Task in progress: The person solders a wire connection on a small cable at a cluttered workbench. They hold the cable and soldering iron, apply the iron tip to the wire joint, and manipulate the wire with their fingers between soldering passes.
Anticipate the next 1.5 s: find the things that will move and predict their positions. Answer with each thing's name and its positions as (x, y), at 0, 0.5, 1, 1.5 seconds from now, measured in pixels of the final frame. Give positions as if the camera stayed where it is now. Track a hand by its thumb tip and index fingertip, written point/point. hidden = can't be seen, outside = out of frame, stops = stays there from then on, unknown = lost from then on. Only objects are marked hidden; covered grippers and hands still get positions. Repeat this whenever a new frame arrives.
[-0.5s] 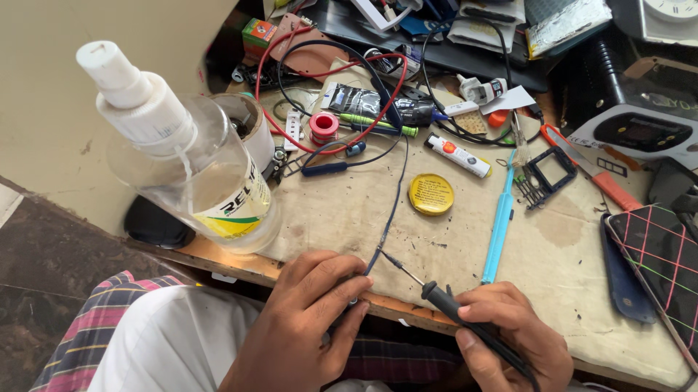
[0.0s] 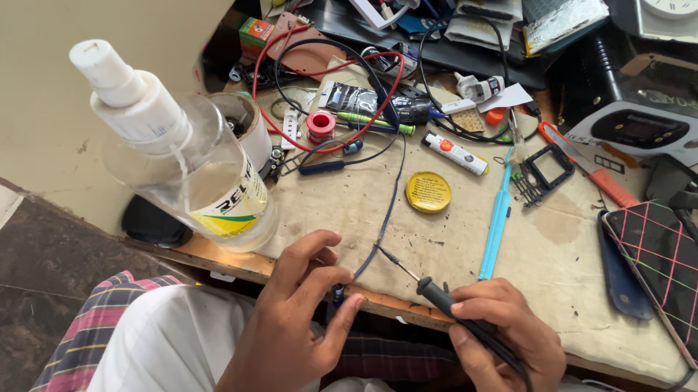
dark blue earphone cable: (381, 236) (373, 231) (366, 226) (356, 224)
left hand: (357, 302)/(347, 281) (333, 270)/(324, 259) (337, 261)/(327, 258) (333, 268)/(330, 238)
right hand: (461, 327)/(464, 308) (466, 326)/(469, 306) (472, 319)/(479, 302) (447, 322)/(449, 306)

